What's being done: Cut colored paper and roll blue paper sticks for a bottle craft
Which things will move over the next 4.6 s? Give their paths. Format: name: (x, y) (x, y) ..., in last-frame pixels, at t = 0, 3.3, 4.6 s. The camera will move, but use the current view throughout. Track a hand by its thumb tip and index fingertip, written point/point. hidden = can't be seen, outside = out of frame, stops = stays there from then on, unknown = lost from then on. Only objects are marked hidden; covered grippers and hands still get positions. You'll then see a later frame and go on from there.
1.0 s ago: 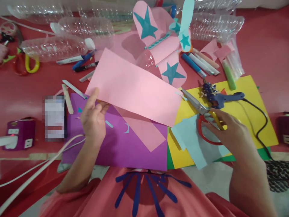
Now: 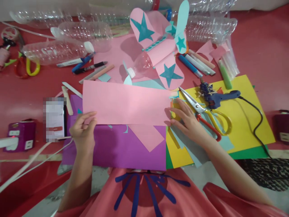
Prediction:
wide pink paper sheet: (128, 104) (170, 101) (166, 102)
clear bottle with teal cap: (210, 29) (144, 98) (144, 96)
left hand: (97, 117)/(94, 113) (133, 95)/(135, 89) (137, 101)/(137, 84)
right hand: (170, 120)/(165, 111) (152, 110)/(151, 90) (151, 113)/(151, 90)

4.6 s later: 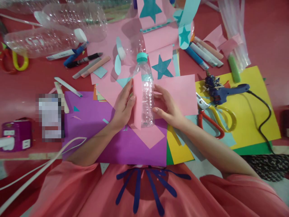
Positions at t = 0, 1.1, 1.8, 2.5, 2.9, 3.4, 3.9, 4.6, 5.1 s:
wide pink paper sheet: (167, 98) (150, 102) (149, 102) (149, 102) (148, 101) (142, 102) (142, 103) (140, 102) (138, 103)
clear bottle with teal cap: (144, 92) (145, 92) (144, 93) (144, 94) (142, 93) (139, 93) (140, 93) (139, 93) (138, 94)
left hand: (135, 97)/(135, 78) (141, 102)/(137, 79) (139, 101)/(136, 79) (145, 105)/(139, 80) (140, 101)/(142, 82) (144, 101)/(137, 83) (139, 98)/(142, 89) (134, 92)/(140, 88) (137, 95)/(144, 94)
right hand: (152, 111)/(151, 85) (151, 106)/(153, 86) (150, 107)/(151, 86) (149, 107)/(152, 85) (149, 111)/(141, 96) (146, 119)/(142, 98) (148, 118)/(144, 98) (148, 117)/(141, 99) (148, 117)/(144, 101)

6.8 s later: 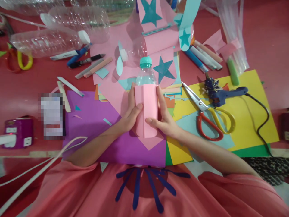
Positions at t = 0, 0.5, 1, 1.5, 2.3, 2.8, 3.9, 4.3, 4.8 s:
wide pink paper sheet: (146, 110) (155, 104) (155, 104) (151, 101) (148, 107) (150, 94) (140, 101) (136, 100) (134, 99)
clear bottle with teal cap: (146, 100) (155, 95) (155, 95) (148, 94) (142, 103) (144, 85) (139, 90) (134, 90) (132, 89)
left hand: (143, 104)/(139, 83) (157, 136)/(154, 98) (155, 133)/(155, 98) (149, 126)/(156, 112) (151, 126)/(156, 113) (147, 112)/(126, 81) (142, 107)/(141, 97) (137, 99)/(137, 99) (137, 97)/(134, 94)
right hand: (145, 120)/(156, 84) (153, 109)/(158, 84) (151, 112)/(154, 85) (156, 105)/(148, 87) (153, 127)/(145, 99) (158, 113)/(155, 85) (153, 118)/(141, 107) (154, 114)/(144, 104) (232, 104)/(227, 86)

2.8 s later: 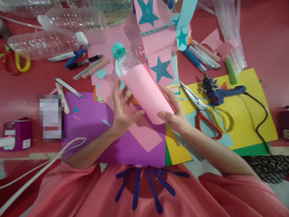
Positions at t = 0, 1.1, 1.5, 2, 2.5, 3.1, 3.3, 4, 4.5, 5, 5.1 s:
wide pink paper sheet: (148, 95) (138, 102) (134, 101) (133, 99) (133, 99) (137, 105) (137, 105) (137, 105) (135, 104) stops
clear bottle with teal cap: (142, 86) (137, 90) (132, 90) (130, 89) (130, 89) (136, 95) (137, 95) (137, 95) (135, 94) stops
blue hot glue gun: (218, 93) (218, 93) (218, 93) (218, 93) (231, 85) (179, 96) (173, 91) (172, 94) (170, 106) (168, 122) (169, 124)
left hand: (145, 112)/(124, 82) (140, 107)/(139, 97) (134, 99)/(136, 99) (135, 98)/(133, 94) (135, 99)/(132, 90) (142, 106)/(136, 95) (142, 106)/(136, 95) (142, 105)/(136, 95) (140, 104)/(136, 96) (138, 102)/(136, 94) (137, 102)/(135, 92)
right hand: (157, 113)/(153, 86) (151, 118)/(140, 108) (152, 114)/(142, 105) (231, 103)/(225, 85) (235, 92)/(235, 78) (179, 104)/(178, 103) (177, 101)/(178, 102) (177, 104)/(182, 108) (176, 114)/(181, 117) (174, 128)/(180, 131) (175, 131)/(181, 133)

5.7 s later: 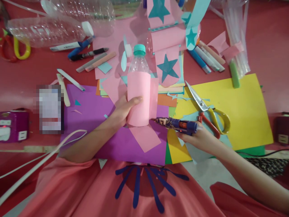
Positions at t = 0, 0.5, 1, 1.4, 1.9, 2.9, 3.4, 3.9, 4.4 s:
blue hot glue gun: (179, 125) (180, 124) (183, 113) (190, 98) (189, 82) (186, 106) (182, 82) (180, 107) (230, 96)
left hand: (144, 97)/(139, 87) (144, 97)/(140, 88) (145, 98)/(140, 90) (146, 98)/(141, 90) (144, 97)/(140, 93) stops
right hand: (178, 134)/(181, 135) (178, 132)/(183, 135) (179, 122)/(186, 126) (183, 111)/(188, 115) (181, 98)/(188, 102) (180, 116)/(183, 118) (176, 98)/(181, 101) (178, 119)/(186, 124) (211, 106)/(216, 109)

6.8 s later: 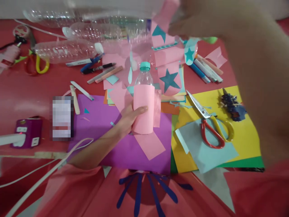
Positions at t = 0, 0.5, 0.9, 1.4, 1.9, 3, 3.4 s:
clear pack of long sticks: hidden (116, 41) (126, 45) (118, 53) stops
pink bottle airplane with teal stars: (166, 57) (166, 57) (166, 57) (170, 63) hidden (165, 46) (165, 46)
left hand: (150, 107)/(145, 99) (150, 107)/(145, 102) (150, 107)/(146, 102) (149, 106)/(144, 102) (148, 106)/(145, 99) (143, 102)/(147, 103) (141, 102)/(151, 101)

